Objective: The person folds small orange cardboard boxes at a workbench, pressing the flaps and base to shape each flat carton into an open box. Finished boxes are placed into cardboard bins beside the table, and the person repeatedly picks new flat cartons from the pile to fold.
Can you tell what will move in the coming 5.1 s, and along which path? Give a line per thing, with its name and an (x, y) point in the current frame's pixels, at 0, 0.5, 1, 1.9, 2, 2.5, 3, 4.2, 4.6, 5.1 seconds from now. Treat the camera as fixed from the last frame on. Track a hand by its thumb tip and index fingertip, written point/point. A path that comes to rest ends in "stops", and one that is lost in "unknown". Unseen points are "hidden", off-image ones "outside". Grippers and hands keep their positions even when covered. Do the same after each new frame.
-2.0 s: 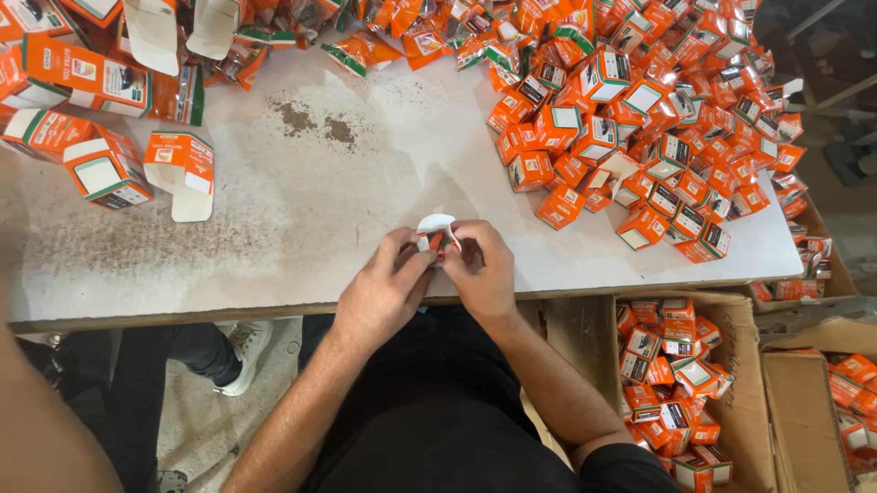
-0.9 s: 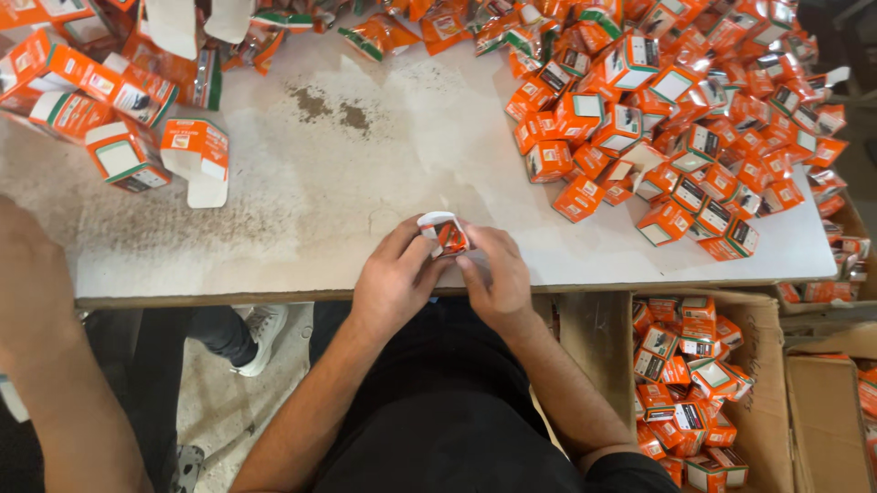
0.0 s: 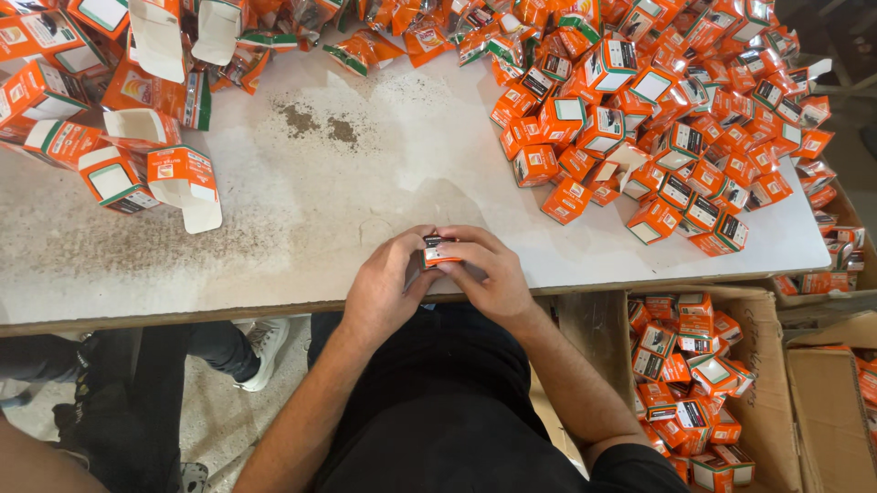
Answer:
small orange cardboard box: (440, 252) (440, 259) (573, 159) (567, 99) stops
small orange cardboard box: (182, 177) (182, 177) (182, 177) (204, 163) (262, 176) (371, 250) (363, 230) (397, 190) (402, 190) (406, 192)
orange and clear plastic packet: (362, 52) (362, 52) (310, 37) hidden hidden hidden (406, 231) (396, 208) (405, 200) hidden
left hand: (435, 272)/(423, 245) (410, 282)/(417, 247) (340, 47)/outside (163, 163)/(142, 142) (223, 188)/(205, 167) (323, 244)/(307, 252) (347, 258)/(325, 217) (376, 220)/(366, 164) (378, 208)/(369, 168) (398, 206)/(388, 177)
right hand: (444, 266)/(441, 246) (447, 287)/(447, 256) (553, 183)/(567, 156) (391, 270)/(353, 245) (376, 265)/(364, 247) (358, 248)/(369, 224) (365, 243)/(378, 192) (384, 218)/(370, 184) (390, 210)/(392, 157) (406, 203)/(401, 178)

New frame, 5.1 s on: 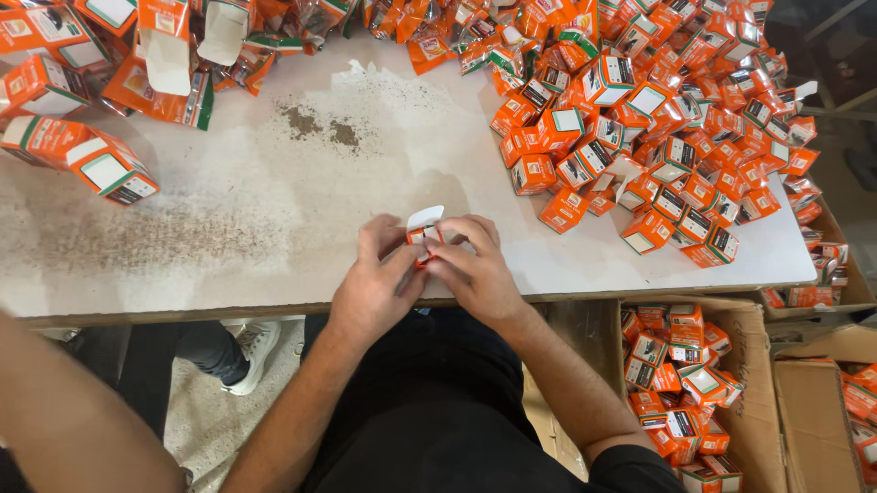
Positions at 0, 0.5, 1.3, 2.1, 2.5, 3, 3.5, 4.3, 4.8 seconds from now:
small orange cardboard box: (425, 240) (426, 249) (423, 240) (606, 179) (631, 160) (592, 170) stops
small orange cardboard box: hidden (152, 114) (152, 114) (167, 118) (325, 181) (243, 235) (253, 259) (243, 241) (271, 270)
left hand: (428, 270)/(422, 247) (417, 266)/(407, 240) (416, 269)/(415, 257) (190, 143)/(157, 129) (318, 203)/(316, 148) (275, 266)/(200, 220) (250, 255)/(247, 238) (264, 263)/(227, 232) (305, 269)/(284, 248)
right hand: (435, 265)/(432, 245) (433, 266)/(426, 242) (425, 271)/(420, 239) (620, 202)/(639, 178) (629, 168)/(642, 149) outside outside (286, 120)/(282, 94) (374, 229)/(359, 215)

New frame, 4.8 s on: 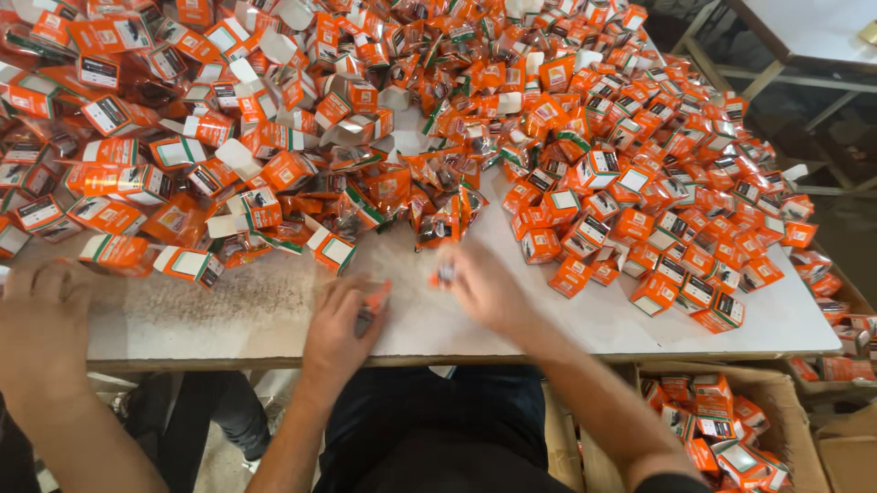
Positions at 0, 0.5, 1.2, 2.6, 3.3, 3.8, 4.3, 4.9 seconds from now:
small orange cardboard box: (367, 301) (437, 314) (443, 316) (449, 317) (454, 323) (447, 323) (444, 328) (438, 327)
orange and clear plastic packet: (444, 274) (464, 337) (479, 322) (449, 324) (456, 324) hidden hidden hidden
left hand: (385, 310)/(371, 288) (446, 331)/(431, 293) (441, 340)/(423, 318) (452, 341)/(446, 304) (451, 343)/(452, 326) (446, 348)/(442, 329) (440, 344)/(427, 325) (440, 341)/(426, 318)
right hand: (449, 273)/(437, 260) (461, 330)/(451, 307) (469, 313)/(472, 303) (464, 323)/(455, 307) (474, 331)/(472, 315) (456, 339)/(459, 324) (455, 345)/(443, 322) (444, 339)/(442, 323)

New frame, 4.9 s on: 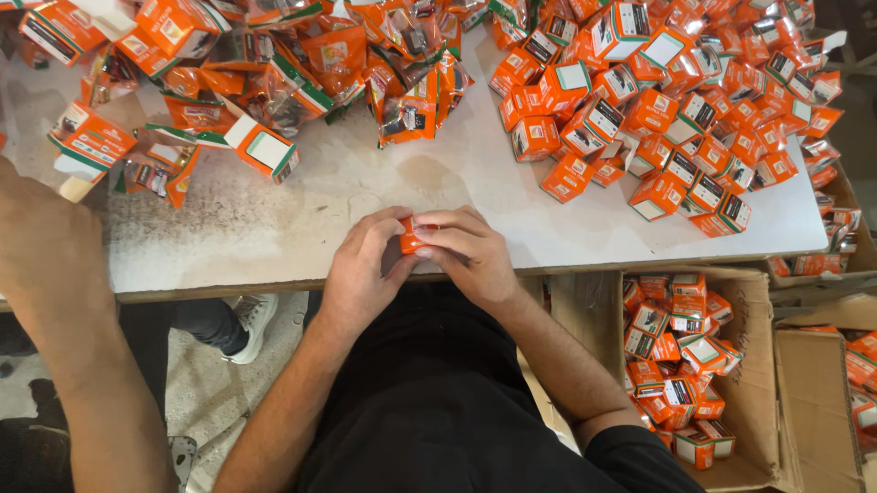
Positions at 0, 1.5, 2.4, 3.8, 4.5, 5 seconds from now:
small orange cardboard box: (415, 236) (599, 207) stops
small orange cardboard box: (265, 149) (363, 233) (439, 257) (429, 240) (434, 235) (435, 242)
orange and clear plastic packet: hidden (455, 249) (477, 251) (427, 247) hidden hidden
left hand: (419, 253)/(398, 227) (395, 257)/(362, 240) (434, 287)/(412, 262) (429, 264)/(410, 229) (422, 265)/(422, 241) (429, 267)/(417, 252)
right hand: (424, 251)/(420, 231) (433, 256)/(451, 244) (463, 244)/(465, 230) (440, 251)/(436, 227) (445, 263)/(433, 236) (447, 244)/(433, 223)

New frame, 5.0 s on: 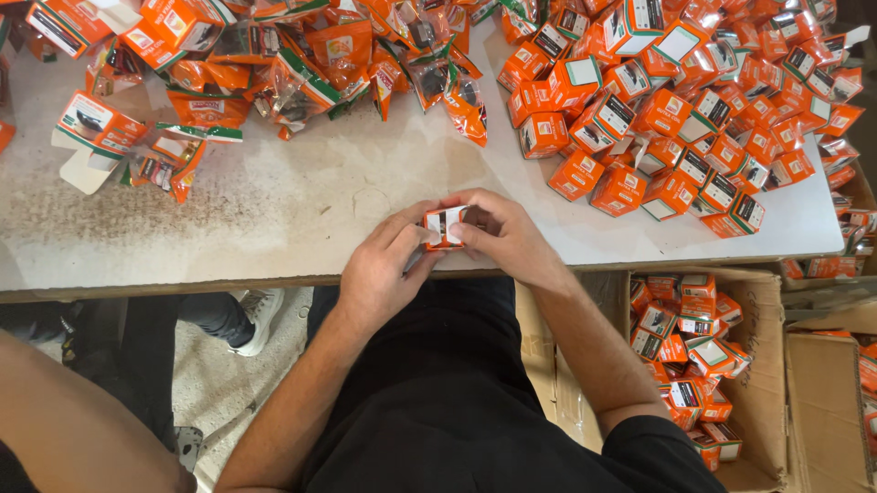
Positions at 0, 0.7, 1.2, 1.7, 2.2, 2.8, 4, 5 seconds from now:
small orange cardboard box: (445, 227) (439, 229) (448, 235) (606, 141) stops
small orange cardboard box: hidden hidden hidden hidden hidden outside (424, 238) (423, 222)
orange and clear plastic packet: (466, 112) (466, 112) (466, 112) (476, 150) (455, 242) (482, 244) (462, 234) (465, 220)
left hand: (439, 254)/(426, 237) (432, 251)/(419, 224) (430, 264)/(437, 237) (460, 145)/(481, 130) (281, 48)/(292, 28) outside (391, 268)/(406, 243) (427, 244)/(414, 196)
right hand: (458, 230)/(443, 208) (443, 243)/(440, 220) (454, 262)/(456, 238) (609, 183)/(621, 160) (437, 261)/(451, 239) (469, 229)/(475, 232) (442, 215)/(444, 210) (473, 250)/(472, 219)

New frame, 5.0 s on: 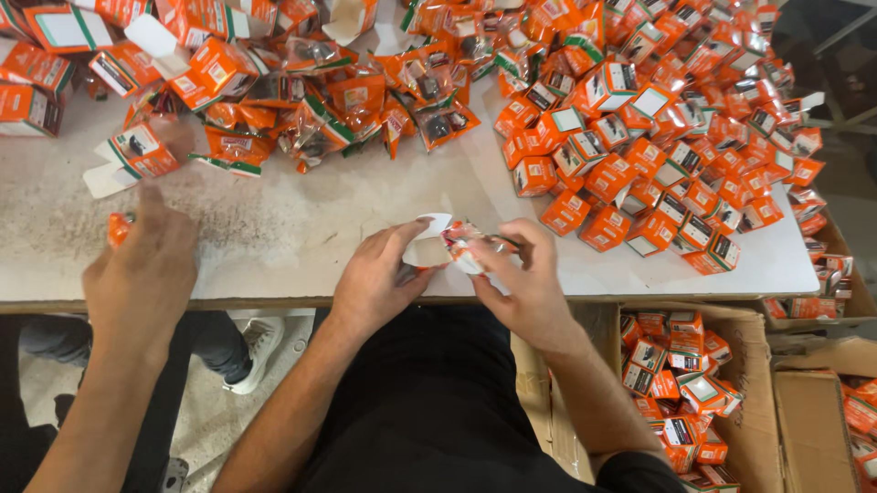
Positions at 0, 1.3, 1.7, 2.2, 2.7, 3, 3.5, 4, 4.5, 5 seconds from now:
small orange cardboard box: (429, 248) (423, 248) (424, 242) (422, 252) (423, 255) (423, 253) (433, 259) (638, 205) (626, 219) (626, 219)
small orange cardboard box: (212, 74) (212, 74) (212, 74) (212, 74) (212, 74) (212, 74) (212, 74) (235, 74) (240, 154) (329, 237)
orange and clear plastic packet: (470, 246) (422, 257) hidden hidden hidden hidden hidden hidden hidden hidden
left hand: (431, 270)/(421, 221) (419, 273)/(416, 241) (416, 275)/(423, 248) (418, 278)/(414, 259) (416, 277)/(404, 249) (413, 280)/(408, 273) (322, 163)/(313, 133) (260, 86)/(232, 67) (290, 189)/(238, 140) (350, 256)/(316, 221)
right hand: (478, 277)/(477, 245) (426, 247)/(430, 238) (431, 266)/(433, 236) (432, 264)/(433, 224) (425, 272)/(419, 246) (424, 284)/(413, 251) (432, 282)/(429, 255) (637, 229)/(641, 203) (557, 245)/(597, 208) (425, 161)/(432, 124)

